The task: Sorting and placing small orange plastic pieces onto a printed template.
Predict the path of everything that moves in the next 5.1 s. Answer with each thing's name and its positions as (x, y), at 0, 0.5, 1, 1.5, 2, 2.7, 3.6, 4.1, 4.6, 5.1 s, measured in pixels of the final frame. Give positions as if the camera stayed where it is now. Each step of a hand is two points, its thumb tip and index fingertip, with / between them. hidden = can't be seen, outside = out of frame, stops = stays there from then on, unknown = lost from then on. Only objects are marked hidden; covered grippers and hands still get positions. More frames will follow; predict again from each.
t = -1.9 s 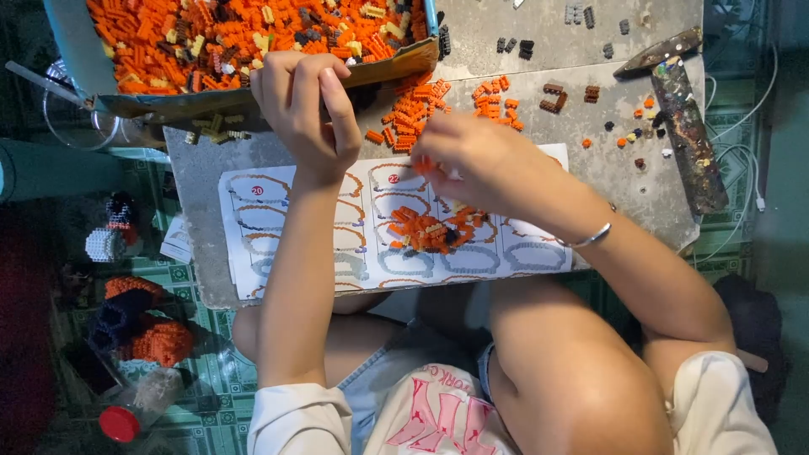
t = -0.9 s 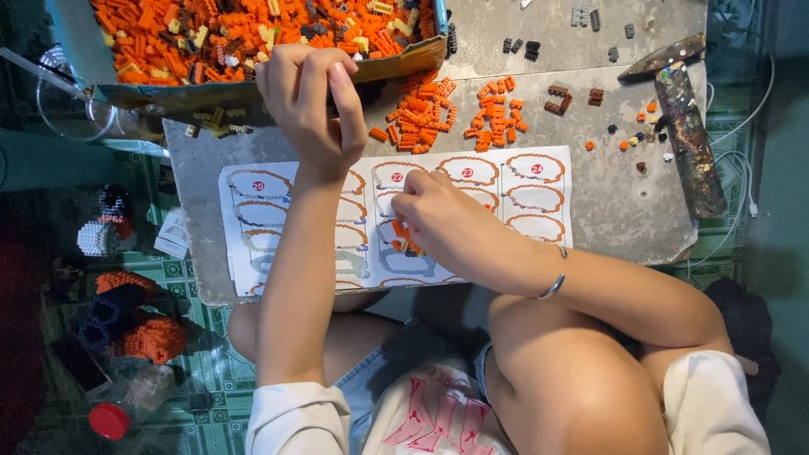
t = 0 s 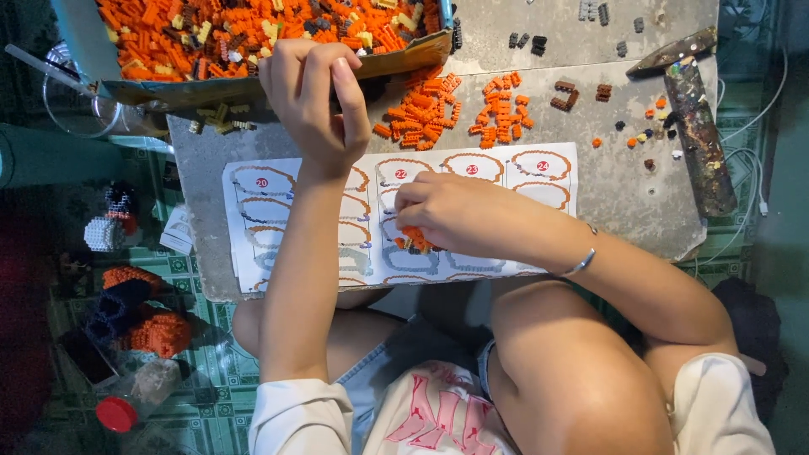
small bunch of orange bricks: (415, 235) (423, 232) (432, 215) (426, 201) (427, 204) (434, 156) hidden hidden hidden hidden
right hand: (419, 228)/(405, 230) (428, 236)/(420, 238) (423, 229)/(418, 219) (436, 204)/(439, 196) (437, 209)/(446, 199) (438, 166)/(439, 146) (489, 81)/(491, 62) (487, 173)/(475, 159) (423, 213)/(426, 209) (442, 209)/(434, 207)

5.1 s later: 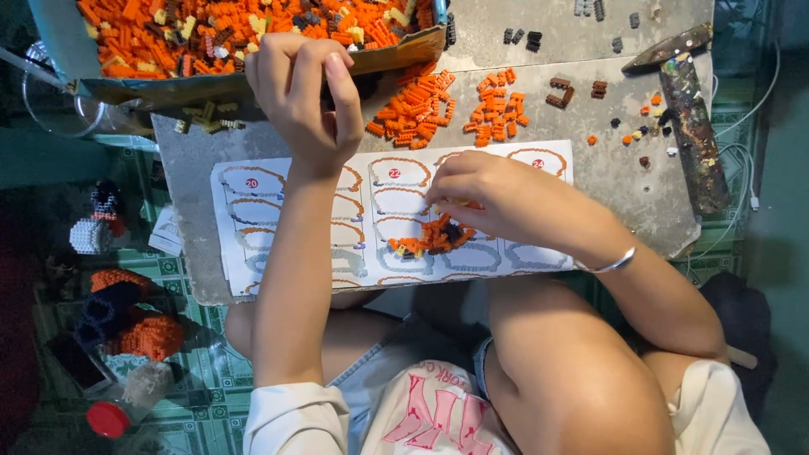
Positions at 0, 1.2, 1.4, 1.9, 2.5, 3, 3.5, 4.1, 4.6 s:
pale yellow bricks: hidden hidden hidden (451, 185) (393, 208) (232, 207) (188, 150) stops
left hand: (332, 61)/(344, 66) (332, 62)/(344, 66) (347, 60)/(343, 51) (142, 245)/(117, 195) (350, 223)/(399, 199) (269, 204)/(279, 194) (191, 166)/(173, 125) (420, 274)/(405, 242) (375, 270)/(357, 246)
right hand: (438, 208)/(430, 207) (456, 200)/(449, 195) (451, 199)/(447, 201) (452, 196)/(439, 185) (398, 236)/(385, 229) (489, 210)/(486, 202) (506, 223)/(493, 201) (479, 224)/(474, 207) (481, 222)/(477, 207)

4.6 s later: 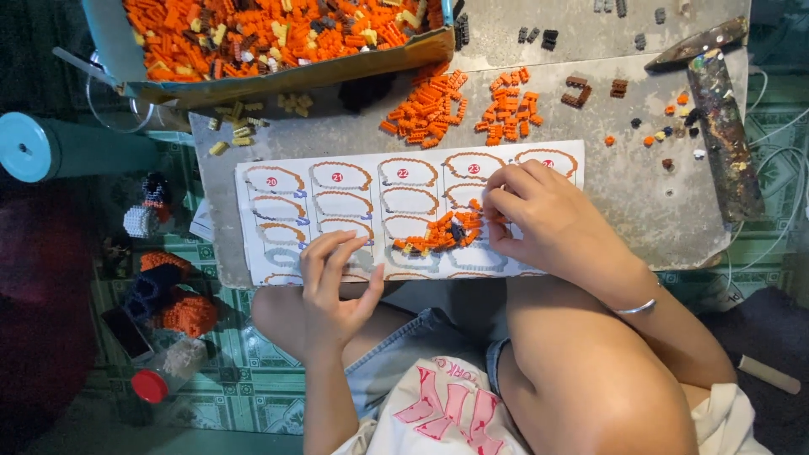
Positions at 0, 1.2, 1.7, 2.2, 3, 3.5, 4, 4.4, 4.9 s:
small pale yellow brick: hidden hidden hidden hidden (533, 213) (404, 180) (272, 146) (241, 141) (241, 141)
small orange brick: hidden (478, 211) (509, 196) stops
left hand: (383, 265)/(365, 241) (239, 248)/(231, 224) (240, 244)/(234, 220) (249, 236)/(243, 219) (402, 271)/(387, 241) (462, 291)/(449, 239) (281, 154)/(269, 139) (397, 259)/(400, 243) (402, 255)/(404, 245)
right hand: (490, 223)/(486, 207) (498, 218)/(496, 213) (534, 184)/(534, 169) (544, 209)/(540, 197) (530, 224)/(522, 195) (496, 260)/(492, 246) (479, 228)/(475, 217) (425, 252)/(418, 246) (433, 254)/(425, 249)

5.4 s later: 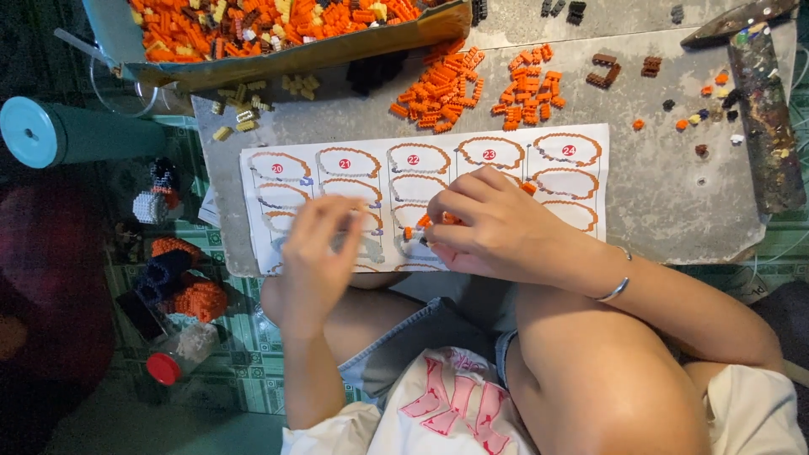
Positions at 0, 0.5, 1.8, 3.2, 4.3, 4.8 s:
small pale yellow brick: (355, 214) (322, 109) stops
left hand: (362, 216)/(362, 204) (256, 112)/(236, 103) (285, 120)/(277, 104) (382, 176)/(374, 168) (433, 207)/(443, 198) (467, 228)/(465, 184)
right hand: (432, 244)/(428, 233) (438, 235)/(445, 231) (343, 127)/(369, 141) (518, 195)/(511, 180) (512, 191)/(507, 181) (495, 220)/(495, 203)

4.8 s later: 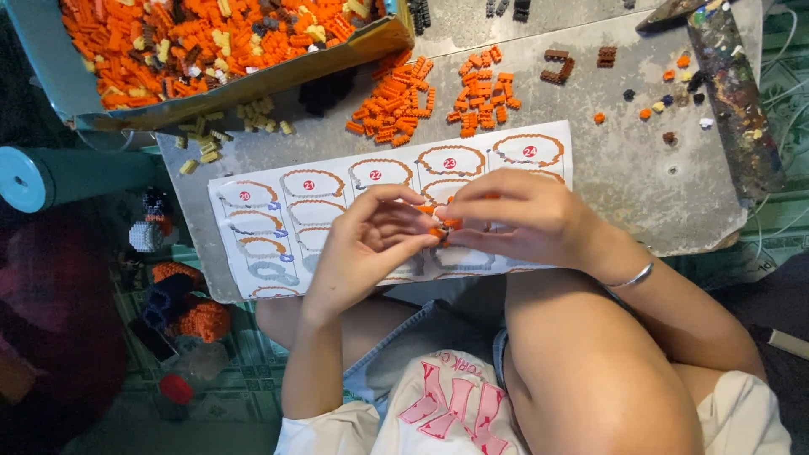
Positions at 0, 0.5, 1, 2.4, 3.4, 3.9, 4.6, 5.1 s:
small orange brick: (491, 193) (491, 193) (488, 175) hidden hidden hidden hidden hidden
left hand: (429, 241)/(422, 198) (418, 204)/(421, 173) (406, 210)/(405, 198) outside (479, 431)/(510, 418) (363, 225)/(362, 205) stops
right hand: (452, 232)/(448, 217) (496, 146)/(490, 137) (469, 171)/(469, 167) (507, 224)/(505, 217) (521, 187)/(520, 177) (507, 198)/(499, 194) (566, 208)/(567, 182) (474, 213)/(465, 205)

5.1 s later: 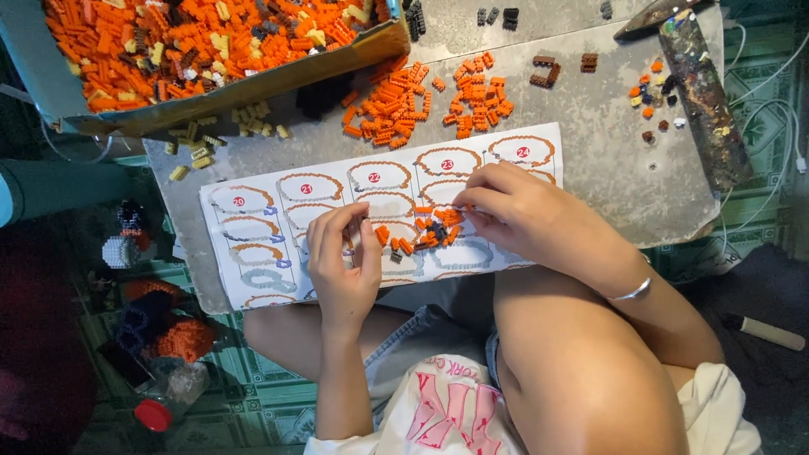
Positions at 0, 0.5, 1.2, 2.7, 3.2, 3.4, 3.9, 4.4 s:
a few orange bricks: hidden hidden hidden hidden (453, 236) (450, 240) (451, 244) (481, 228)
left hand: (365, 224)/(365, 206) (366, 224)/(366, 205) (369, 224)/(369, 206) (367, 223)/(375, 210) (367, 223)/(375, 210) (368, 223)/(374, 210) (369, 227)/(378, 214) (416, 258)/(397, 231)
right hand: (472, 211)/(464, 204) (471, 221)/(465, 211) (494, 157)/(498, 156) (456, 220)/(449, 210) (466, 230)/(464, 232) (460, 232)/(451, 235) (459, 246)/(450, 242) (484, 232)/(480, 225)

